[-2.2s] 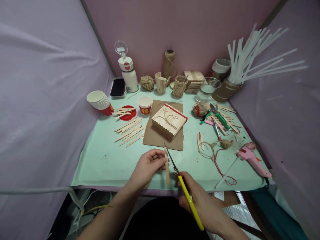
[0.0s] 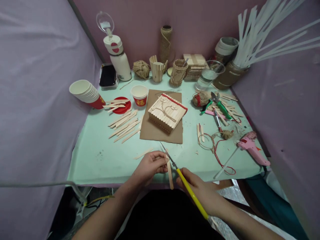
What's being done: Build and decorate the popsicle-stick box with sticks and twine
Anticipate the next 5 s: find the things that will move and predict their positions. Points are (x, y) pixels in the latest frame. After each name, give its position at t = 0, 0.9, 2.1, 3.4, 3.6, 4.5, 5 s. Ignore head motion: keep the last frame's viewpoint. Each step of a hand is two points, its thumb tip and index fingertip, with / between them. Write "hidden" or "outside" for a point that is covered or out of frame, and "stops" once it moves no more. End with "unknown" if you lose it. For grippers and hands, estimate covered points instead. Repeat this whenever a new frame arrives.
scissors with red and yellow handles: (178, 170) (179, 171) (183, 164) (174, 158) stops
wooden popsicle stick: (170, 174) (171, 174) (134, 149) (134, 149) hidden hidden hidden
left hand: (171, 158)/(168, 160) (172, 159)/(168, 161) (167, 144)/(167, 148) (157, 114)/(161, 115) (160, 116)/(161, 113) (163, 114)/(163, 115) (162, 114)/(163, 114)
right hand: (176, 178)/(181, 184) (173, 177)/(180, 184) (195, 168)/(189, 166) (184, 165)/(180, 155) stops

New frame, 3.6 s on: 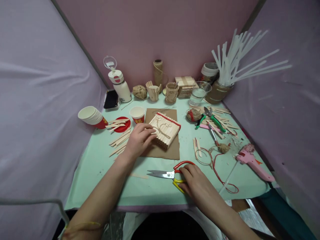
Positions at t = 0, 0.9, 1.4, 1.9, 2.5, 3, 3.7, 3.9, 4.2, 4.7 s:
right hand: (182, 183)/(178, 173) (182, 183)/(178, 172) (182, 183)/(178, 172) (182, 183)/(178, 171) (182, 183)/(179, 171) (183, 183)/(179, 172) (173, 155)/(168, 145) (164, 141)/(160, 132) (162, 142)/(159, 134) (161, 142)/(159, 134)

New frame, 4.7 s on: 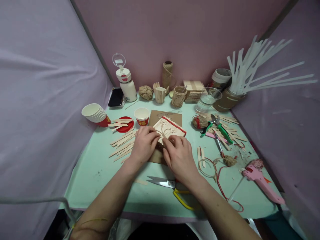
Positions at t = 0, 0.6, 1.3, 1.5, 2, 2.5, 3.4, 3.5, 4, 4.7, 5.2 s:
pink hot glue gun: (257, 176) (257, 176) (257, 176) (257, 176) (257, 176) (257, 176) (257, 175) (257, 175) (295, 184) (210, 180) (209, 180)
small cut piece of popsicle stick: hidden hidden hidden hidden hidden hidden hidden hidden (157, 141) (168, 152) (168, 154)
left hand: (159, 136)/(160, 136) (159, 135)/(160, 135) (159, 135)/(161, 134) (159, 135)/(160, 134) (159, 135)/(161, 136) (159, 135)/(162, 134) (158, 134)/(159, 136) (156, 133)/(157, 134) (154, 137)/(156, 138) (168, 153)/(171, 155) (169, 155)/(171, 157)
right hand: (165, 148)/(163, 139) (165, 149)/(163, 139) (165, 149)/(163, 139) (165, 149)/(163, 139) (164, 149)/(163, 139) (189, 156)/(186, 145) unknown

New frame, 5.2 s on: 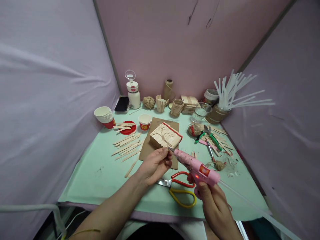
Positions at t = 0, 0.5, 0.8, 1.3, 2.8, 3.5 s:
pink hot glue gun: (200, 171) (201, 173) (201, 175) (236, 180) (248, 183) (250, 184)
small cut piece of popsicle stick: (168, 149) (168, 148) (167, 148) (160, 137) hidden hidden
left hand: (169, 149)/(170, 152) (169, 149)/(170, 152) (169, 147)/(169, 150) (161, 137)/(161, 138) (162, 149)/(164, 140) (162, 150)/(163, 139)
right hand: (199, 181)/(188, 177) (200, 183)/(188, 181) (201, 186)/(190, 182) (231, 187)/(217, 188) (240, 189)/(227, 188) (240, 189)/(231, 190)

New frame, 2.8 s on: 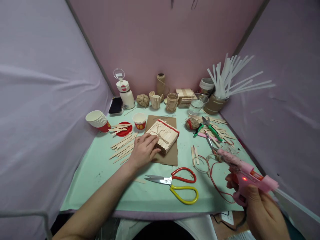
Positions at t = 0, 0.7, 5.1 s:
left hand: (159, 148)/(160, 138) (158, 149)/(158, 138) (141, 164)/(140, 165)

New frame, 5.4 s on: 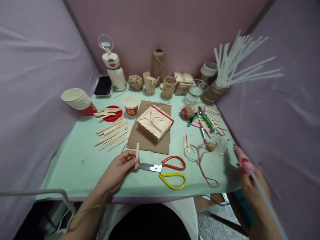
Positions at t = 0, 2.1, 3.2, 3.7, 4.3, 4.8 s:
scissors with red and yellow handles: (161, 169) (161, 169) (161, 169) (161, 169) (161, 168) (170, 171)
wooden popsicle stick: (138, 154) (108, 151) stops
wooden popsicle stick: (188, 145) hidden hidden (127, 144) (124, 157) (124, 157)

